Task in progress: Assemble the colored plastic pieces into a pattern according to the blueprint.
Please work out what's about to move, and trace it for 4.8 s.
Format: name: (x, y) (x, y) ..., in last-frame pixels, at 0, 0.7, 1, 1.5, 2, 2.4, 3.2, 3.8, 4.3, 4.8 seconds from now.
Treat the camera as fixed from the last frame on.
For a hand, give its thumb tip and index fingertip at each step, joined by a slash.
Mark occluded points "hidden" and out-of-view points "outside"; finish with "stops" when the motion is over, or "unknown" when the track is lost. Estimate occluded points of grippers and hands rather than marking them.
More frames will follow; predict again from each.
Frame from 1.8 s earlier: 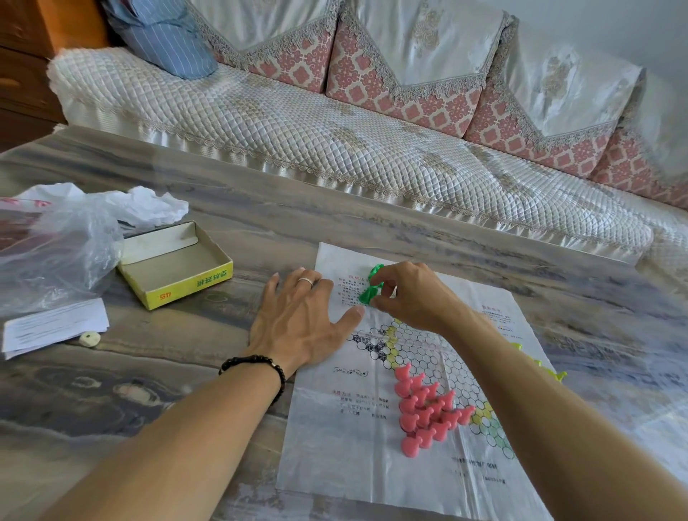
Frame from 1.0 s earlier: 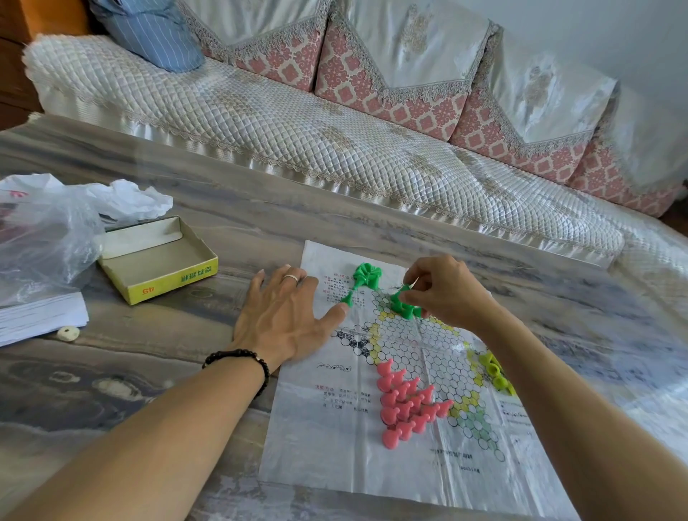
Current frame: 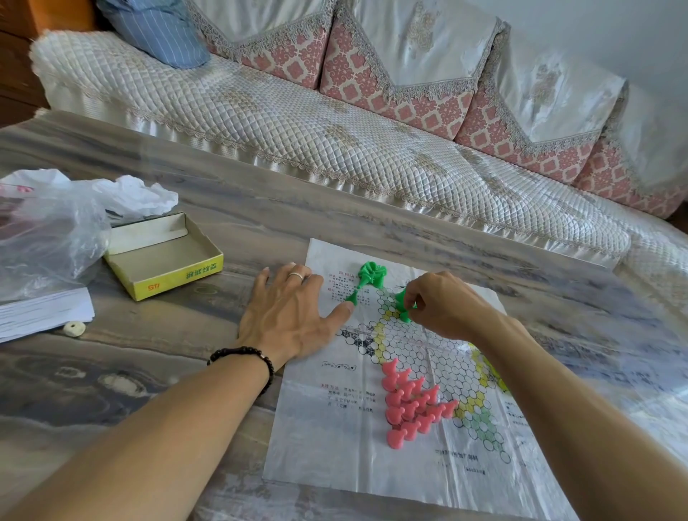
green plastic cone piece: (351, 299) (352, 299) (364, 286) (393, 306) (392, 308) hidden hidden hidden hidden hidden
green plastic cone piece: hidden hidden hidden (362, 282) (362, 282) (358, 283) (403, 300) (405, 306) hidden hidden
right hand: (415, 304)/(404, 303) (363, 286)/(354, 285) (378, 274)/(366, 280) (400, 293)/(391, 296) (390, 274)/(381, 271) (365, 276)/(349, 272) (415, 288)/(399, 290) (404, 303)/(393, 309) (385, 268)/(376, 266) (364, 266)/(359, 266)

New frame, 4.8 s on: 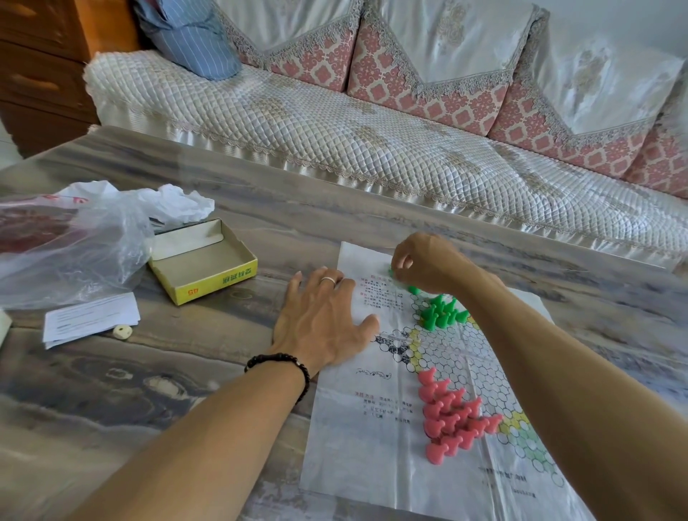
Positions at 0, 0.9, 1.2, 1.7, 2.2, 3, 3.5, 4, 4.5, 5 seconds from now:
green plastic cone piece: (396, 273) (437, 301) (433, 314) hidden hidden hidden hidden hidden hidden hidden
green plastic cone piece: hidden hidden hidden hidden (411, 270) (441, 274) (419, 306) (417, 313) stops
green plastic cone piece: hidden hidden hidden hidden hidden (423, 283) (423, 283) (423, 283) (423, 283) (431, 263)
right hand: (396, 270)/(392, 270) (422, 308)/(415, 306) (421, 317)/(411, 317) (441, 260)/(426, 263) (417, 268)/(410, 265) (441, 262)/(437, 263) (424, 294)/(414, 297) (423, 299)/(411, 299) (429, 279)/(421, 274) (428, 257)/(436, 263)

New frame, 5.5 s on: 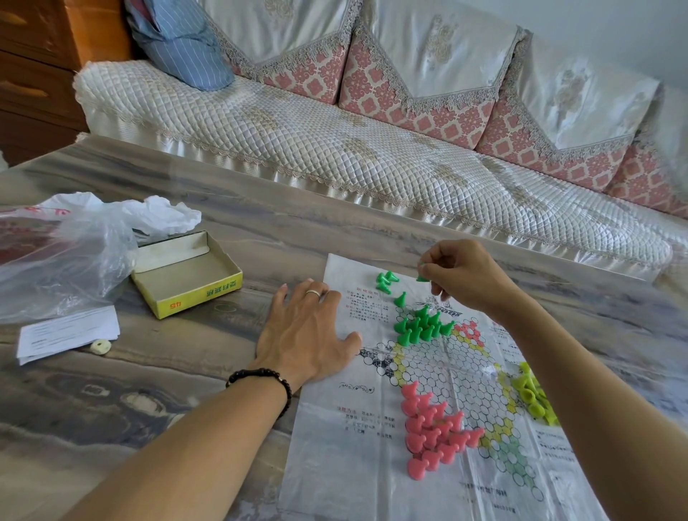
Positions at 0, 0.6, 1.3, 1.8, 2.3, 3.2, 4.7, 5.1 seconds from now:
green plastic cone piece: (423, 279) (414, 293) (403, 315) stops
green plastic cone piece: (384, 288) (384, 288) (384, 288) (384, 288) (376, 274) (415, 301) hidden hidden
green plastic cone piece: hidden hidden hidden hidden hidden (391, 277) (390, 276) (418, 278)
right hand: (424, 268)/(423, 273) (419, 286)/(419, 288) (406, 311)/(403, 311) (409, 281)/(404, 282) (378, 279)/(373, 272) (418, 291)/(415, 294) (398, 271)/(394, 274) (418, 277)/(417, 279)

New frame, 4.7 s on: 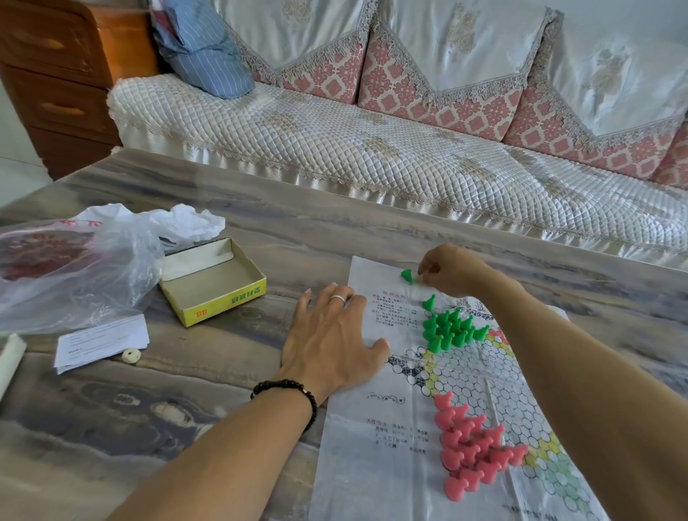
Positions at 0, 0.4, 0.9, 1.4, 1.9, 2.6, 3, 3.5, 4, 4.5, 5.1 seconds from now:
green plastic cone piece: (417, 278) (448, 280) (449, 302) (440, 310) (441, 310) (441, 310) (441, 310) hidden hidden hidden hidden
green plastic cone piece: (407, 275) (407, 275) (407, 275) (407, 275) (407, 275) (425, 246) (436, 278) (433, 302) stops
left hand: (385, 334)/(366, 293) (385, 334)/(366, 294) (387, 335)/(366, 295) (386, 334)/(366, 296) (385, 334)/(365, 293) (386, 335)/(366, 294) (389, 333)/(366, 299) (390, 334)/(366, 296) (390, 333)/(366, 297) (396, 336)/(371, 289) (476, 358)/(443, 313)
right hand: (425, 273)/(421, 275) (448, 278)/(447, 280) (454, 293)/(449, 295) (443, 300)/(439, 300) (435, 267)/(431, 271) (425, 250)/(421, 248) (441, 274)/(432, 276) (440, 293)/(436, 293) (436, 302)/(430, 304) (447, 289)/(444, 295) (536, 328)/(525, 334)

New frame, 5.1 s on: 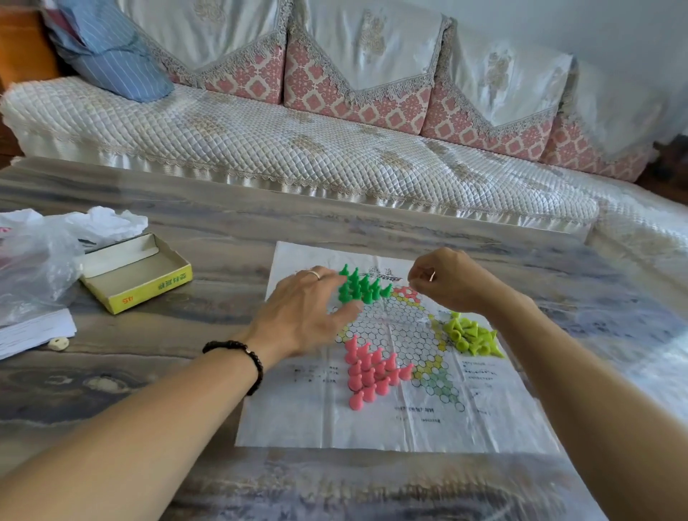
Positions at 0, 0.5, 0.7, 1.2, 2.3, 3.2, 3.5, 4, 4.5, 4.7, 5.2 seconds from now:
yellow-green plastic cone piece: hidden hidden hidden (459, 324) (503, 323) (475, 312) (456, 282) (430, 308) stops
yellow-green plastic cone piece: hidden hidden hidden hidden (453, 315) (453, 315) (453, 315) (453, 315) (453, 315) (452, 313) (455, 301)
left hand: (363, 300)/(346, 274) (447, 327)/(417, 312) (429, 340)/(406, 320) (433, 354)/(406, 322) (431, 355)/(405, 326) stops
right hand: (416, 276)/(411, 283) (469, 306)/(454, 303) (455, 310)/(443, 307) (459, 323)/(449, 314) (512, 320)/(512, 326) (479, 310)/(476, 312) (460, 279)/(453, 284) (436, 300)/(432, 301) (452, 284)/(451, 292) (447, 306)/(451, 304) (452, 292)/(452, 293)

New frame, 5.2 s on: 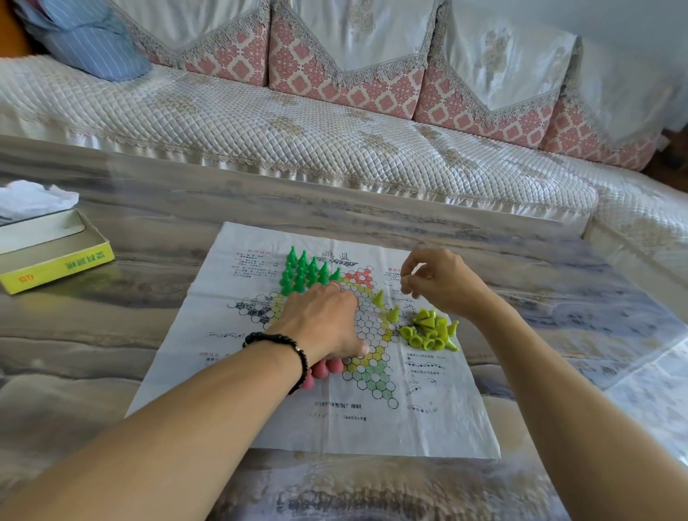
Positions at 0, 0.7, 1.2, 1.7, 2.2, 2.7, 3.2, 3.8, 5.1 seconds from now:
yellow-green plastic cone piece: (407, 288) (396, 286) (380, 310) stops
yellow-green plastic cone piece: hidden hidden hidden (405, 332) (408, 335) (413, 312) (396, 334) (382, 315) (380, 320)
right hand: (405, 279)/(404, 279) (404, 283)/(392, 279) (384, 299)/(382, 301) (379, 282)/(390, 290) (407, 337)/(398, 334) (407, 316)/(410, 313) (395, 340)/(391, 337) (385, 307)/(380, 305) (416, 342)/(406, 338)

